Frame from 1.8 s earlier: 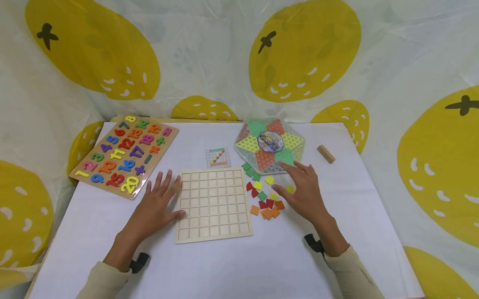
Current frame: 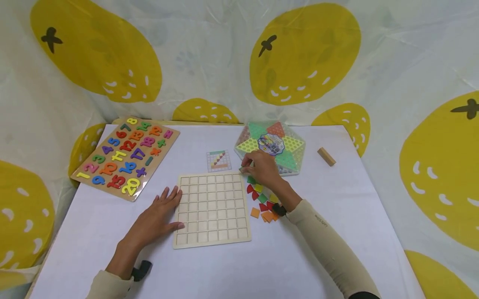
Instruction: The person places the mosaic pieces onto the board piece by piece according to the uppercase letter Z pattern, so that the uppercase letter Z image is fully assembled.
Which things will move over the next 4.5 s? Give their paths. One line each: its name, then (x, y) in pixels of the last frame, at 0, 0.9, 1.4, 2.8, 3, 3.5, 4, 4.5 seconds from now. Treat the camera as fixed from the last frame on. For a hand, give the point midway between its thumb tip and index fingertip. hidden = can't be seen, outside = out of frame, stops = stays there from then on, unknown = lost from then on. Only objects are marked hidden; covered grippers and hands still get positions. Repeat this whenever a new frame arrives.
green square tile: (243, 170) (199, 178) (193, 180) stops
green square tile: (251, 179) (251, 179) (251, 179) (250, 180) (249, 180) (245, 180) (214, 180) (201, 180)
right hand: (246, 170) (205, 175) (199, 179) (254, 183) (253, 183) (251, 181) (222, 180) (209, 179)

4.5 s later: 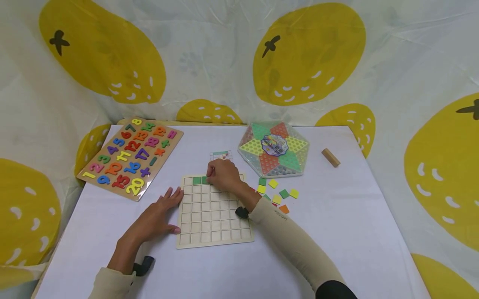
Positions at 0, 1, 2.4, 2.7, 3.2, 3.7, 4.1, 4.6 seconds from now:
green square tile: (263, 181) (264, 179) (247, 179) (232, 178) (214, 179) stops
right hand: (212, 179) (260, 181) (253, 178) (238, 177) (221, 178) (224, 180) (251, 185) (270, 199)

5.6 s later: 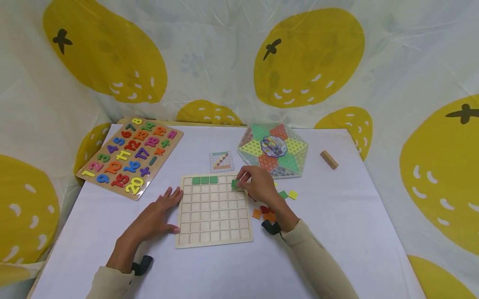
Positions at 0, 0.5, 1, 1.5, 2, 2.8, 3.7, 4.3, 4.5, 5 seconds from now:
green square tile: (235, 184) (221, 179) stops
green square tile: (283, 194) (283, 194) (283, 194) (283, 194) (282, 194) (265, 188) (230, 179) stops
right hand: (241, 183) (228, 179) (231, 180) (263, 185) (287, 195) (271, 188) (236, 177) (238, 178) (246, 181) (256, 195)

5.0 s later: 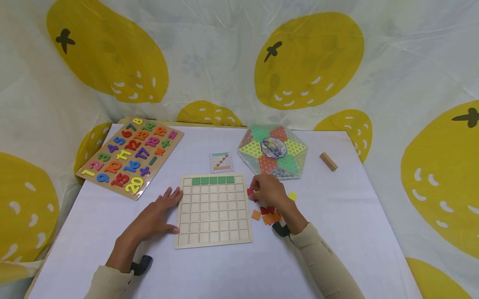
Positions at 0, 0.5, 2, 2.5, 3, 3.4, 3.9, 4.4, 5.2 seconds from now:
red quarter-circle tile: (250, 192) (241, 188) (230, 187) stops
yellow square tile: (259, 192) (259, 192) (259, 192) (261, 191) (254, 190) (231, 188) (222, 188) stops
right hand: (255, 196) (245, 188) (265, 187) (264, 194) (260, 189) (239, 186) (229, 187) (237, 186) (259, 201)

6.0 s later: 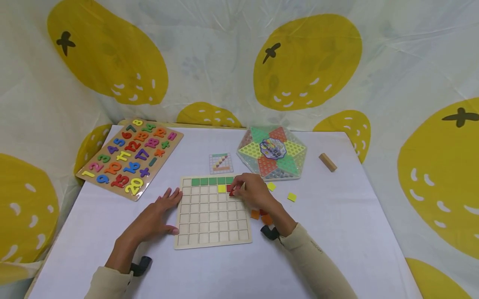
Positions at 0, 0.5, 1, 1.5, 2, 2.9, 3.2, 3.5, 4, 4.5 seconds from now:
red quarter-circle tile: (232, 193) (222, 196) stops
yellow square tile: (271, 186) (271, 186) (271, 186) (271, 186) (270, 187) (250, 188) (234, 188) (219, 194) (213, 198) (213, 197)
right hand: (236, 193) (225, 195) (229, 194) (264, 187) (275, 190) (255, 188) (239, 188) (225, 194) (218, 197) (232, 196)

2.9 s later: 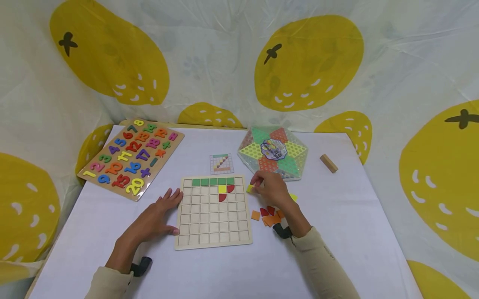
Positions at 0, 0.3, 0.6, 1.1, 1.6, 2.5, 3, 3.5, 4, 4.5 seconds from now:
yellow square tile: (251, 189) (235, 189) (220, 195) (213, 199) stops
red quarter-circle tile: (264, 212) hidden hidden hidden hidden (263, 211) (262, 210) (240, 207) (217, 208) (213, 207)
right hand: (256, 188) (239, 188) (225, 195) (218, 198) (233, 196) (267, 213) (264, 212) (244, 207) (222, 207) (217, 208)

